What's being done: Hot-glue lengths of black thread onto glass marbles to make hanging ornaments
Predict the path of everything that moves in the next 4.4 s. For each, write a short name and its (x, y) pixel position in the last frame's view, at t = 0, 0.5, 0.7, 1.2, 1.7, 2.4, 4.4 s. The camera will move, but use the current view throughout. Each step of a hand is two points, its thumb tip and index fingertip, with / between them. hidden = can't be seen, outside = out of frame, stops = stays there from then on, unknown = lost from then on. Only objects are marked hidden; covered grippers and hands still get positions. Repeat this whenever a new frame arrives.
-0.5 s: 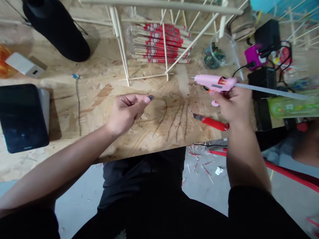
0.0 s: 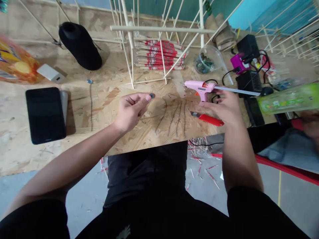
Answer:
blue glass marble with thread: (153, 96) (165, 147) (174, 206) (164, 223) (154, 207) (165, 224) (149, 180)
left hand: (154, 94)/(153, 101) (166, 153)/(170, 150) (172, 217)/(176, 204) (160, 235)/(157, 225) (155, 221)/(163, 194) (160, 229)/(175, 214) (152, 187)/(155, 173)
right hand: (197, 103)/(209, 91) (213, 147)/(213, 137) (179, 221)/(180, 203) (167, 223)/outside (204, 238)/(193, 227) (168, 217)/(153, 213) (226, 157)/(220, 157)

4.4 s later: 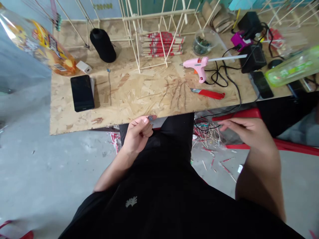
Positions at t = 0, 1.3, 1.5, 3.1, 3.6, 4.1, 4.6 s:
blue glass marble with thread: (151, 119) (152, 121) (153, 122) (161, 123) (163, 122) (165, 126) (168, 125)
left hand: (151, 117)/(156, 119) (154, 121)/(157, 121) (154, 121)/(157, 122) (162, 122)/(164, 124) (164, 122)/(165, 123) (165, 124)/(159, 138) (162, 128)/(164, 131)
right hand: (224, 122)/(221, 126) (200, 119)/(201, 116) (214, 120)/(218, 118) (205, 145)/(206, 141) (192, 127)/(193, 129) (161, 132)/(160, 124) (165, 130)/(165, 124)

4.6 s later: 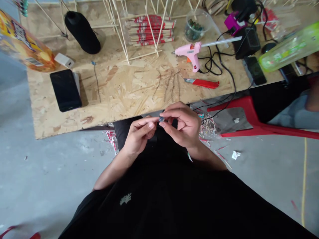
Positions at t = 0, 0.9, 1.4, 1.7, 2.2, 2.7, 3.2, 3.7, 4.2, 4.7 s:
blue glass marble with thread: (161, 119) (174, 130) (166, 123) (166, 118) (135, 93) (103, 72) (94, 63) (115, 86) (114, 88) (110, 91)
left hand: (155, 122)/(158, 125) (157, 125)/(157, 125) (146, 127)/(143, 123) (148, 129)/(148, 129) (140, 121)/(147, 121) (106, 111)/(110, 108) (101, 89)/(108, 90) (91, 68)/(99, 74) (96, 64)/(105, 70) (92, 70)/(100, 75)
right hand: (159, 125)/(158, 118) (171, 136)/(167, 130) (166, 128)/(161, 124) (167, 119)/(160, 124) (136, 96)/(134, 93) (105, 73)/(102, 73) (97, 68)/(98, 67) (118, 89)/(118, 87) (123, 97)/(117, 88) (113, 97)/(111, 90)

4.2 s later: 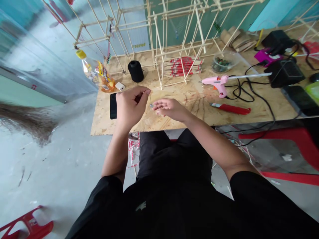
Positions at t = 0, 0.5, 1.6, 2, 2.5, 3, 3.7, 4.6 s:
blue glass marble with thread: (152, 106) (148, 108) (138, 90) (137, 89) (140, 89) stops
length of black thread: (186, 105) (186, 105) (186, 105) (186, 105) (186, 105) (186, 105) (186, 105) (181, 118)
left hand: (147, 91)/(150, 94) (142, 94)/(146, 97) (139, 112)/(141, 116) (141, 113)/(143, 116) (140, 118)/(143, 121) (148, 123)/(148, 125) (178, 114)/(176, 118) (172, 130)/(173, 132)
right hand: (156, 113)/(152, 106) (148, 112)/(148, 107) (143, 89)/(141, 90) (142, 88)/(141, 89) (144, 88)/(141, 89) (169, 92)/(165, 91) (195, 118)/(192, 119) (182, 126)/(177, 132)

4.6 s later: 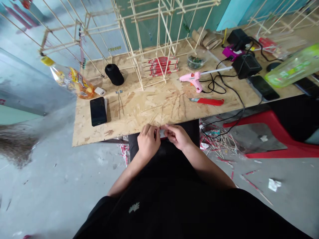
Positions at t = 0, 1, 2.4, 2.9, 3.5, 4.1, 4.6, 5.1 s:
blue glass marble: hidden hidden hidden hidden hidden hidden (174, 109) (163, 116)
length of black thread: (162, 116) (161, 137) (164, 129) (165, 123) (162, 118) (160, 119) (165, 114) (160, 119)
left hand: (156, 129)/(158, 131) (155, 150)/(157, 152) (167, 129)/(165, 134) (167, 119)/(163, 129) (164, 117)/(161, 126) (161, 117)/(160, 125) (166, 112)/(165, 116) (160, 117)/(162, 118)
right hand: (164, 124)/(161, 131) (164, 126)/(162, 129) (166, 131)/(163, 133) (224, 63)/(220, 65) unknown

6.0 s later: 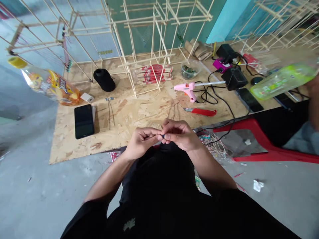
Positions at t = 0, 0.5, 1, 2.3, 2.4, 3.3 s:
pink hot glue gun: (186, 89) (187, 89) (191, 84) (168, 90) stops
blue glass marble: (163, 137) (153, 108) (151, 100) (144, 96) stops
left hand: (166, 137)/(168, 137) (156, 107)/(154, 110) (153, 99)/(153, 103) (144, 94)/(147, 97) stops
right hand: (163, 139)/(163, 135) (190, 100)/(196, 96) (185, 92)/(190, 89) (166, 101)/(168, 101) stops

